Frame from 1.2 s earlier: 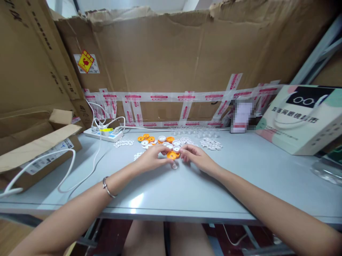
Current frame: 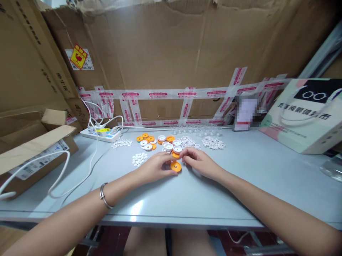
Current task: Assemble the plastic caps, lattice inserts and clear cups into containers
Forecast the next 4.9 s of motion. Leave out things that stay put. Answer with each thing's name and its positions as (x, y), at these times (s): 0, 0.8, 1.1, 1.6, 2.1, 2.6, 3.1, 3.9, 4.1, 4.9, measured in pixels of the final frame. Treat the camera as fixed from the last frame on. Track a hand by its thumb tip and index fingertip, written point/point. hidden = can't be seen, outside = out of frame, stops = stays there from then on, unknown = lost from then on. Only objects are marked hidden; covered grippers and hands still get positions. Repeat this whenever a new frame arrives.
left hand: (178, 174)/(178, 165) (177, 173)/(177, 167) (176, 172)/(177, 167) (125, 148)/(127, 148) (115, 154)/(118, 154) (117, 152)/(117, 153) (171, 164)/(170, 166) (171, 165)/(171, 168) (169, 163)/(169, 164) (163, 168)/(171, 170)
right hand: (184, 160)/(180, 159) (178, 171)/(176, 166) (178, 170)/(176, 168) (173, 171)/(173, 166) stops

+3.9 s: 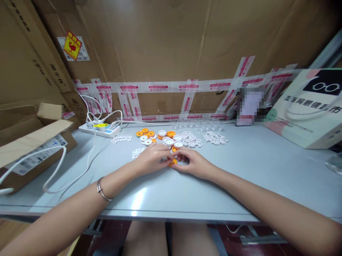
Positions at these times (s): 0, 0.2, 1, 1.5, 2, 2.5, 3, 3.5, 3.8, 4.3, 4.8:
left hand: (172, 160)/(172, 163) (169, 159)/(169, 160) (163, 164)/(171, 165) (160, 166)/(171, 163) stops

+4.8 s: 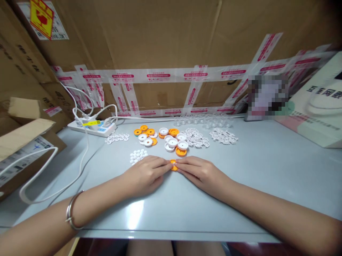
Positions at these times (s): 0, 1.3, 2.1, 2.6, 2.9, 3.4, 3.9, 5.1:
small white plastic gear: hidden (143, 156) (161, 162) (169, 164) (170, 165) (169, 167) (169, 167) hidden
left hand: (163, 173)/(176, 168) (141, 155)/(144, 156) (159, 160)/(161, 163) (168, 163)/(169, 165) (169, 164)/(170, 167) (168, 165)/(168, 167) (158, 149)/(158, 151) (175, 165)/(176, 166)
right hand: (180, 171)/(171, 168) (176, 171)/(173, 167) (175, 171)/(170, 163) (174, 174)/(169, 166) (174, 174)/(169, 166) (173, 174)/(168, 166) (173, 173)/(169, 165) (180, 167)/(173, 165)

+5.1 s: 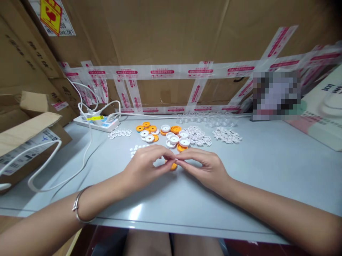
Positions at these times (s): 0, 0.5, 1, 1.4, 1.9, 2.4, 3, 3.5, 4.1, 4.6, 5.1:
white plastic cap: (170, 136) (170, 136) (170, 136) (170, 136) (170, 136) (170, 136) (170, 136) (169, 136) (161, 141) (162, 156) (164, 158)
left hand: (174, 161)/(175, 161) (171, 170)/(175, 159) (174, 171)/(169, 165) (174, 173)/(170, 164) (175, 173)/(170, 164) (174, 172)/(170, 163) (168, 169)/(168, 169) (170, 142)/(172, 138) (161, 144)/(168, 133) (165, 162)/(170, 153) (167, 163)/(171, 156)
right hand: (179, 163)/(172, 161) (180, 161)/(177, 163) (178, 166)/(175, 168) (179, 168)/(173, 169) (179, 168)/(173, 170) (177, 170)/(174, 170) (175, 169)/(173, 168) (175, 172)/(169, 157) (174, 173)/(170, 157) (175, 171)/(169, 163) (174, 171)/(169, 162)

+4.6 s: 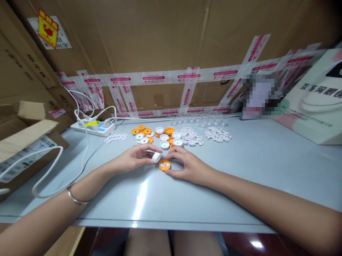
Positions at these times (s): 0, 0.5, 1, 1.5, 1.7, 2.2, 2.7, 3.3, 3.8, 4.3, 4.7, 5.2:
orange plastic cap: (165, 166) (165, 165) (165, 166) (164, 169) hidden hidden hidden hidden (172, 154) stops
white plastic cap: (157, 157) (158, 159) (162, 161) (163, 165) (164, 164) (165, 165) (168, 162) (166, 151) (167, 154) stops
left hand: (157, 162)/(163, 154) (159, 163)/(163, 156) (162, 166)/(167, 157) (163, 169)/(170, 164) (164, 170)/(169, 167) (165, 169)/(168, 169) (165, 169)/(173, 164) (164, 157)/(171, 138) (166, 162)/(173, 147) (165, 160)/(173, 152) (166, 158)/(172, 150) (169, 160)/(170, 149)
right hand: (168, 170)/(163, 163) (168, 171)/(162, 162) (166, 172)/(163, 163) (166, 173)/(163, 163) (166, 173)/(163, 164) (167, 172)/(164, 164) (169, 170)/(166, 162) (172, 152)/(165, 143) (171, 156)/(169, 153) (171, 158)/(170, 155) (172, 153)/(169, 153) (173, 152)/(170, 153)

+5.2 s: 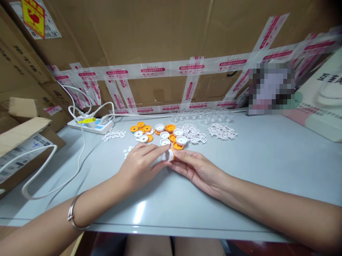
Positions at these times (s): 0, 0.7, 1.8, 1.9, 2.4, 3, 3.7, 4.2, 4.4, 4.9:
white plastic cap: (168, 155) (169, 158) (168, 152) (168, 153) (169, 155) (168, 158) (164, 167) stops
white lattice insert: hidden hidden hidden hidden hidden hidden hidden (212, 134) (211, 133) (213, 122)
left hand: (169, 161)/(170, 149) (169, 162)/(171, 152) (168, 162)/(171, 145) (168, 162)/(171, 146) (168, 163)/(173, 148) (168, 164)/(175, 150) (163, 175)/(169, 166) (166, 172)/(173, 163) (166, 174)/(173, 162) (167, 168)/(170, 148)
right hand: (174, 152)/(170, 153) (173, 153)/(169, 155) (176, 149)/(171, 150) (175, 150)/(171, 150) (174, 151)/(170, 152) (173, 153)/(168, 154) (209, 121)/(211, 126) (210, 135)/(209, 133) (210, 136)/(211, 134) (211, 123)/(214, 125)

